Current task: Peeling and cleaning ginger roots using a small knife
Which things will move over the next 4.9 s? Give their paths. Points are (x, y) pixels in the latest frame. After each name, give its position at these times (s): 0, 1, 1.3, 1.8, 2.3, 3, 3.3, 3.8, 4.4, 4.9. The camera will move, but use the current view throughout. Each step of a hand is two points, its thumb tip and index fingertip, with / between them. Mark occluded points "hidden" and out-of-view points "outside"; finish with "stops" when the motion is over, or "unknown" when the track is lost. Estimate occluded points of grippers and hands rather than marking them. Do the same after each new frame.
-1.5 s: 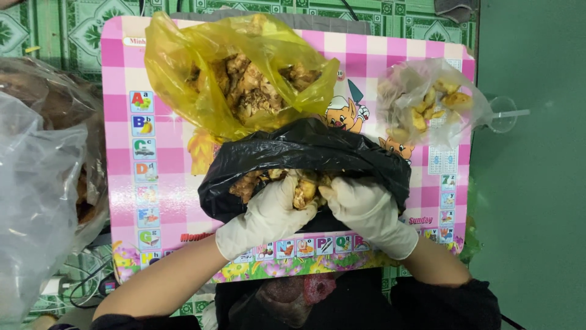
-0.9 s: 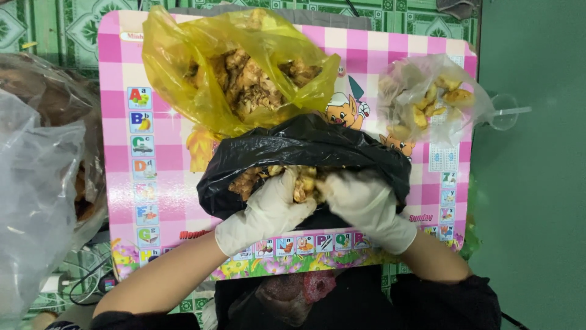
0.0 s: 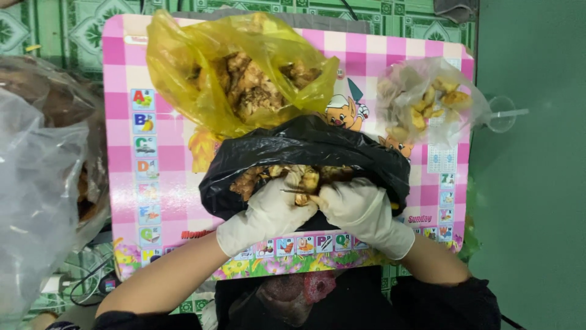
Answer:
small knife: (300, 192) (308, 179) (310, 175) hidden hidden hidden hidden hidden hidden hidden
left hand: (317, 202)/(309, 185) (309, 200)/(300, 186) (308, 201)/(298, 183) (307, 202)/(296, 184) (306, 200)/(296, 181) (306, 182)/(295, 174) (303, 190)/(293, 174) (308, 192)/(295, 175) (308, 194)/(296, 173) (308, 193)/(296, 180)
right hand: (320, 195)/(331, 200) (321, 174)/(325, 176) (315, 172)/(326, 179) (318, 182)/(329, 186) (320, 179)/(329, 181) (313, 187)/(325, 187) (319, 192)/(327, 193) (317, 180)/(320, 176) (315, 190)/(317, 175) (315, 191)/(320, 182)

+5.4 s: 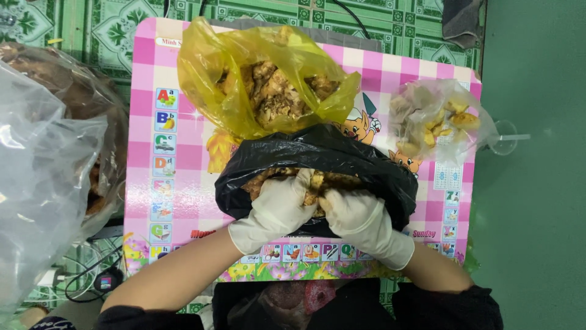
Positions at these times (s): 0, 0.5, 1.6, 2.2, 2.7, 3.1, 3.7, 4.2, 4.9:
small knife: (317, 193) (310, 192) (311, 201) (307, 195) (305, 197) (308, 191) (317, 187) (315, 191) (328, 185)
right hand: (321, 203)/(335, 205) (327, 201)/(331, 200) (322, 219)/(328, 204) (319, 207)/(331, 203) (314, 200)/(333, 200) (314, 194)/(329, 196) (329, 206)/(339, 198) (330, 201)/(335, 199) (328, 185)/(334, 191)

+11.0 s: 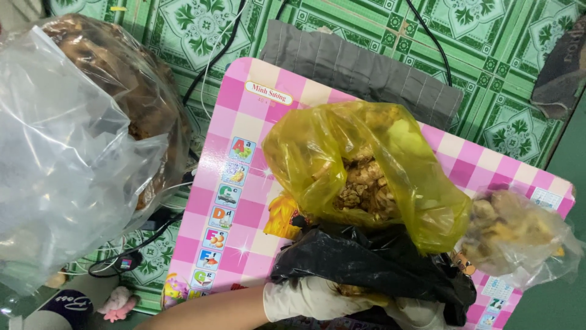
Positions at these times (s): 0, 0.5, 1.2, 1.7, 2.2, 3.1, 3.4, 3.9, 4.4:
knobbly ginger root: hidden hidden (357, 291) (355, 292) (365, 293) (370, 302) (373, 309) (377, 307) (373, 303)
small knife: hidden hidden hidden (372, 285) (359, 313) (361, 319) (359, 324) (354, 317) (355, 310)

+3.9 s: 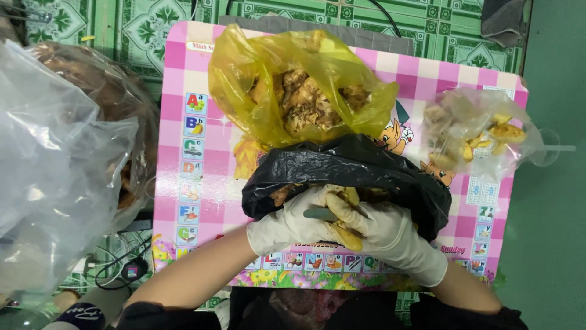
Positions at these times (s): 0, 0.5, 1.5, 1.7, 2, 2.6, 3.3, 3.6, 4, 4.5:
small knife: (321, 214) (327, 216) (333, 211) (329, 214) (327, 217) (324, 211) (362, 198) (343, 208) (343, 216) (344, 216)
left hand: (358, 253)/(375, 223) (357, 244)/(359, 225) (355, 238)/(364, 196) (354, 229)/(360, 198) (356, 241)/(353, 208) (358, 237)/(360, 219) (352, 209)/(351, 197) (351, 219)/(356, 199) (359, 230)/(368, 202) (358, 235)/(368, 211)
right hand: (340, 226)/(327, 193) (337, 235)/(336, 196) (351, 220)/(351, 188) (353, 222)/(347, 188) (341, 229)/(331, 194) (356, 224)/(334, 202) (366, 200)/(360, 181) (363, 217)/(356, 184) (357, 225)/(350, 188) (364, 220)/(353, 192)

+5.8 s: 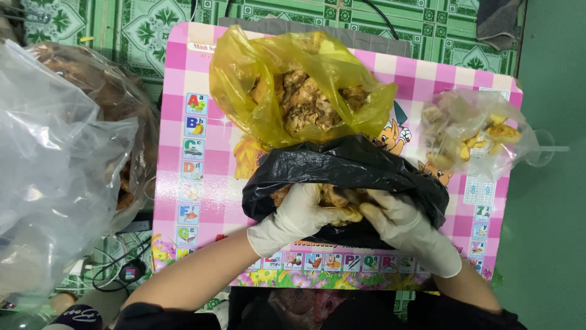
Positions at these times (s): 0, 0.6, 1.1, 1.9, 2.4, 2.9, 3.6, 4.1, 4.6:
small knife: (351, 195) (341, 200) (340, 211) (354, 195) (341, 228) (333, 226) (335, 206) (330, 232) (330, 216)
left hand: (365, 220)/(360, 200) (355, 221)/(359, 206) (351, 224)/(360, 208) (355, 226)/(355, 212) (344, 240)/(352, 225) (335, 234)/(349, 215) (346, 221)/(357, 205) (340, 224)/(345, 207) (339, 224)/(337, 198)
right hand: (357, 218)/(355, 187) (358, 216)/(352, 193) (353, 224)/(346, 192) (372, 213)/(367, 191) (364, 218)/(344, 203) (357, 230)/(339, 190) (350, 243)/(349, 184) (346, 226)/(340, 198) (345, 209)/(332, 196)

